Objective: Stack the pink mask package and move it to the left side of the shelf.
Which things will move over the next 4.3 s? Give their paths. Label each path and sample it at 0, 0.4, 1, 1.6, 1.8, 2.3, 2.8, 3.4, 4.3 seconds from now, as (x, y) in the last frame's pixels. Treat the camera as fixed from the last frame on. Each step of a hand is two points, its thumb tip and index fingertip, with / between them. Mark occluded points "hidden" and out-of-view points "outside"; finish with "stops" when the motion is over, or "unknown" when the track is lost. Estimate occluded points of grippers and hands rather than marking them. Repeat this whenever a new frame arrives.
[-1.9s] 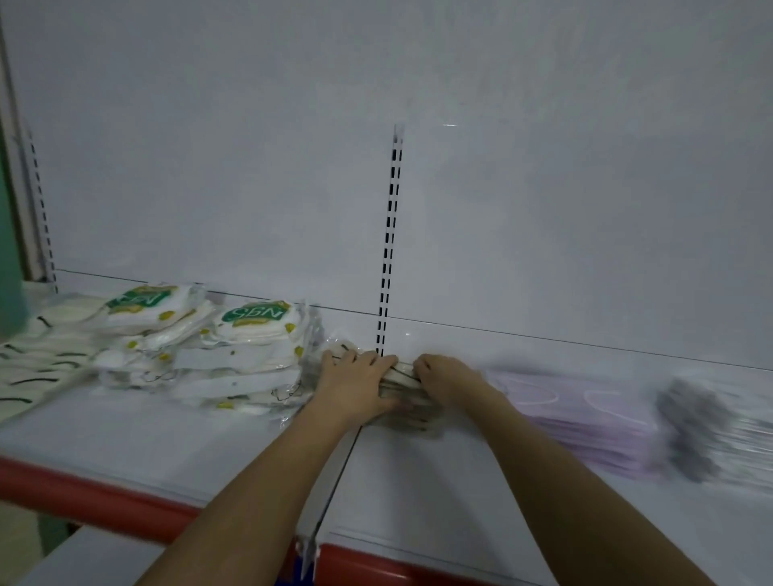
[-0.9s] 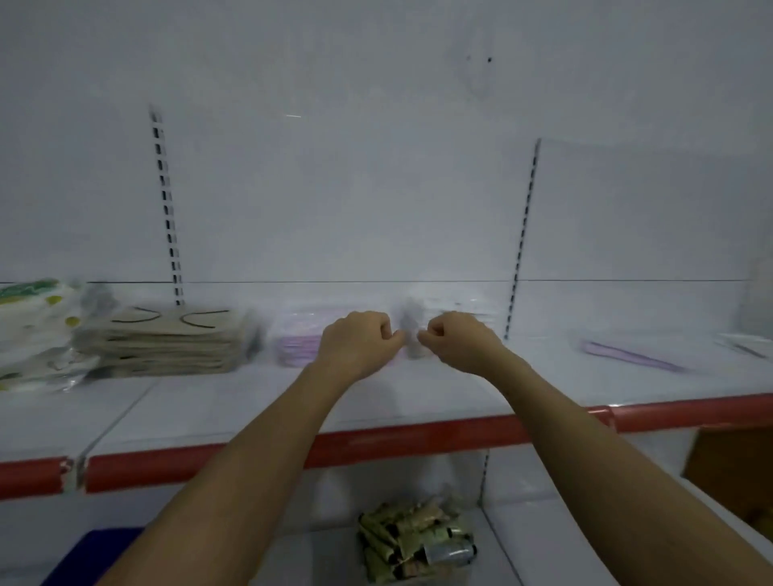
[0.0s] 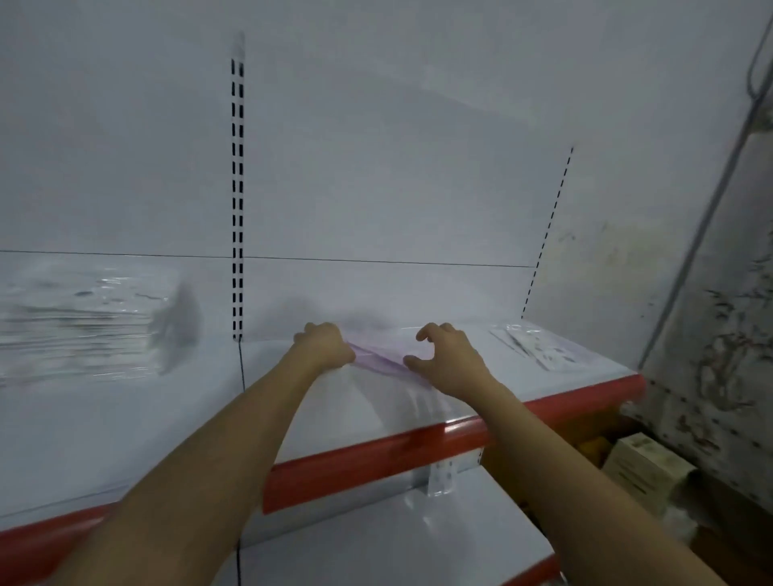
bunch of pink mask packs: (382, 355) (398, 343) (428, 332) (463, 307) (458, 302) (469, 323) (481, 330) (475, 304) (313, 254)
single pink mask pack: hidden (568, 347) (568, 347) (568, 347) (566, 345) (562, 340) (511, 301) (498, 301) (336, 252)
left hand: (349, 354)/(331, 348) (364, 330)/(359, 323) (416, 274)/(410, 279) (512, 291)/(482, 275) (493, 297)/(478, 293) (499, 309)/(486, 309) (496, 285)/(499, 296) (508, 303)/(493, 291) (309, 246)/(287, 257)
right hand: (405, 357)/(420, 337) (435, 315)/(433, 329) (467, 289)/(487, 298) (494, 307)/(483, 288) (520, 295)/(512, 284) (563, 338)/(568, 342) (522, 310)/(523, 294) (514, 314)/(502, 305) (377, 288)/(365, 268)

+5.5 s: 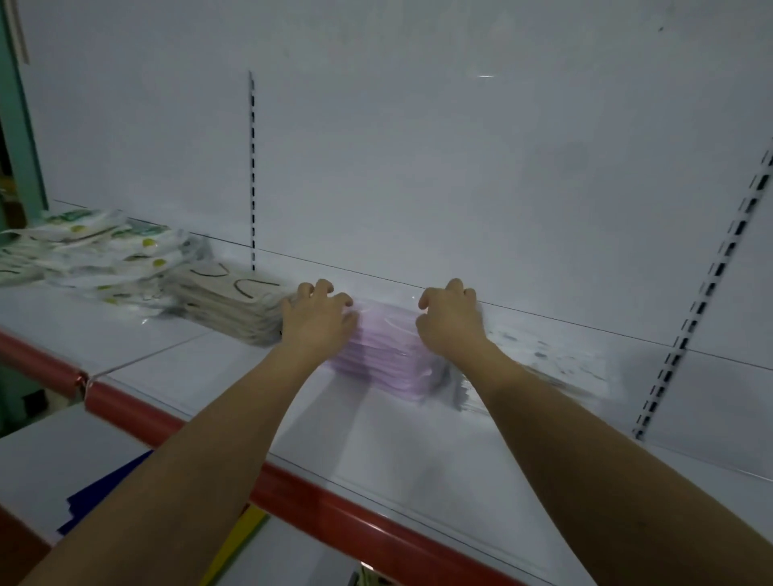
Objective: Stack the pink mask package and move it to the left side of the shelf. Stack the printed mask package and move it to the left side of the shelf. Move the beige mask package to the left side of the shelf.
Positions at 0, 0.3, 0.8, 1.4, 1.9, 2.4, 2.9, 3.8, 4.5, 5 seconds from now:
white printed mask pack: outside outside outside outside outside outside outside (558, 348) (609, 374) hidden
left hand: (354, 309)/(347, 299) (433, 289)/(428, 290) outside outside outside outside outside (506, 328)/(497, 333) (443, 305)/(417, 319) (39, 325)/(17, 357)
right hand: (430, 313)/(427, 303) (485, 272)/(487, 294) outside outside outside outside outside (611, 370)/(612, 380) (464, 302)/(473, 324) (85, 308)/(105, 337)

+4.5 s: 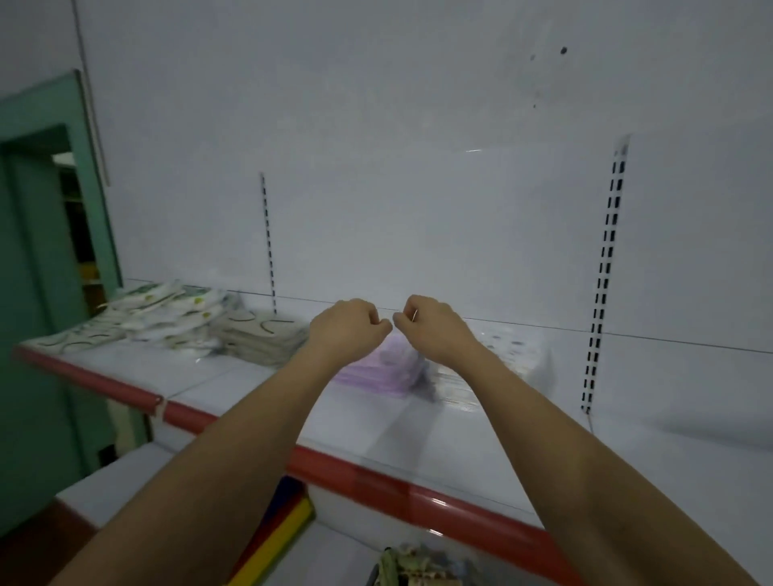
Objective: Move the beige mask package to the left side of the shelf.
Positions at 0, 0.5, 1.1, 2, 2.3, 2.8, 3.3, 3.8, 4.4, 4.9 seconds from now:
cream mask pack stack: (82, 335) (82, 335) (82, 335) (83, 330) (100, 323) (108, 319) (115, 314) (130, 313) (110, 312) (113, 313)
left hand: (385, 316)/(372, 329) (136, 357)/(123, 379) (58, 356)/(46, 374) (48, 341)/(74, 324) (69, 339)/(93, 314) (77, 332)/(90, 321) (102, 328)/(107, 281) (116, 324)/(137, 289) (101, 324)/(126, 286) (104, 318)/(126, 290)
right hand: (397, 313)/(407, 327) (162, 343)/(175, 359) (59, 346)/(70, 356) (46, 345)/(73, 330) (77, 341)/(93, 324) (95, 337)/(128, 315) (117, 328)/(132, 290) (130, 326)/(144, 295) (101, 323)/(127, 288) (117, 313)/(134, 297)

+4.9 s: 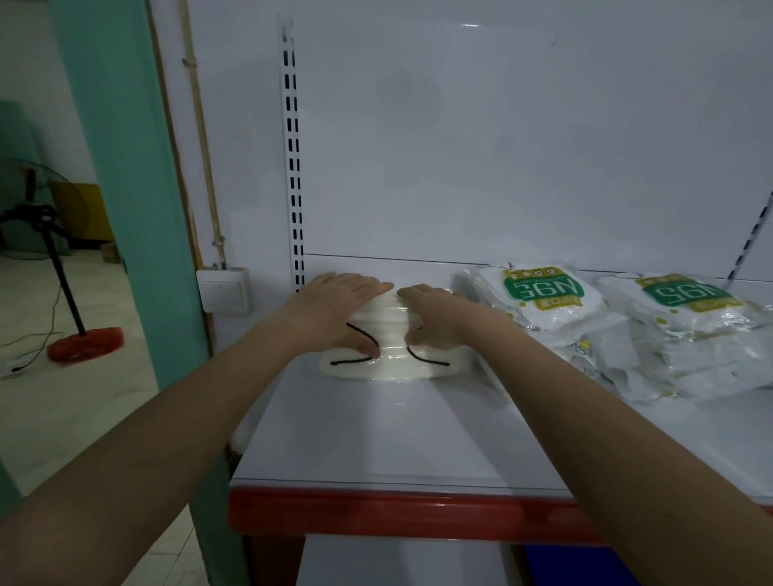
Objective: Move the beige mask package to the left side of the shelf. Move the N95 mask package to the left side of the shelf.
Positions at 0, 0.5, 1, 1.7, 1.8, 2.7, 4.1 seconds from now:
N95 mask pack stack: (543, 324) (543, 324) (543, 324) (543, 324) (537, 326) (524, 348) (539, 388)
left hand: (380, 351)/(389, 281) (382, 331)/(382, 279) (387, 385)/(405, 294) (479, 279)/(465, 258) (512, 308)/(492, 274) (572, 368)/(539, 295) (586, 415)/(567, 322)
right hand: (407, 335)/(400, 295) (406, 327)/(397, 289) (406, 335)/(399, 279) (516, 207)/(499, 208) (550, 221)/(525, 223) (535, 295)/(530, 299) (516, 331)/(508, 319)

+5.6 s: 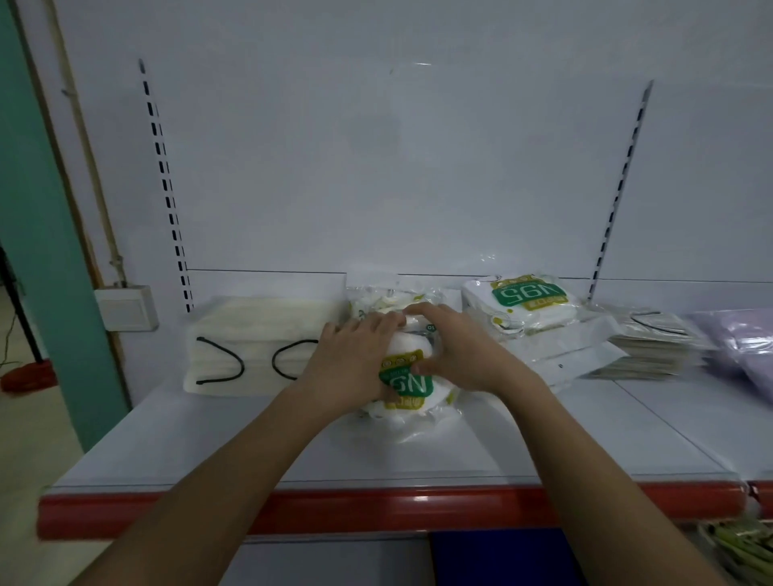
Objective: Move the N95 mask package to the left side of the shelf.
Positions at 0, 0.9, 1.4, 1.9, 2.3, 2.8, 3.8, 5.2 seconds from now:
N95 mask pack stack: (534, 329) (534, 329) (528, 337) (532, 338) (525, 339) (540, 348) (551, 374) (560, 377)
left hand: (404, 390)/(404, 316) (476, 333)/(466, 292) (547, 357)/(528, 281) (570, 299)/(536, 265) (540, 282)/(515, 290) (574, 316)/(527, 294) (584, 370)/(545, 321) (589, 367)/(548, 326)
right hand: (410, 372)/(403, 309) (563, 267)/(547, 258) (557, 310)/(555, 288) (594, 359)/(606, 345) (560, 378)/(574, 327) (607, 295)/(590, 280) (509, 299)/(506, 312) (497, 328)/(514, 339)

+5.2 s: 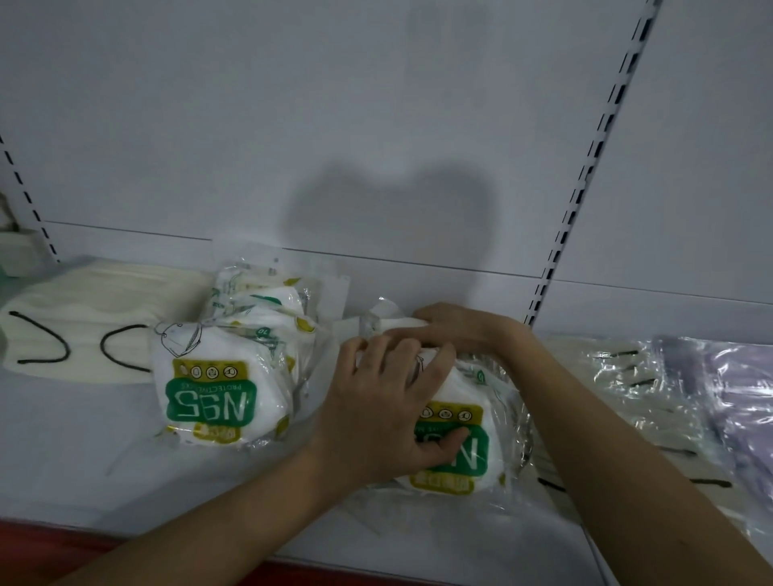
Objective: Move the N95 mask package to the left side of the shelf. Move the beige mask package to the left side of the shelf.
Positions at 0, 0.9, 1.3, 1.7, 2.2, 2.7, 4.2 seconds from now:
beige mask pack stack: (634, 423) (634, 423) (634, 423) (634, 423) (634, 423) (634, 423) (566, 391)
N95 mask pack stack: (236, 362) (236, 362) (236, 362) (236, 362) (222, 375) (229, 368) (269, 396)
N95 mask pack stack: (441, 411) (422, 387) (416, 387) (396, 379) stops
left hand: (463, 413)/(435, 345) (446, 450)/(442, 350) (455, 459)/(458, 358) (426, 457)/(428, 353) (248, 396)/(163, 311) (259, 409)/(210, 317) (559, 406)/(560, 327)
right hand: (385, 334)/(411, 348) (458, 281)/(452, 275) (489, 282)/(481, 274) (439, 294)/(414, 314) (250, 382)/(238, 333) (274, 390)/(263, 360) (607, 403)/(630, 316)

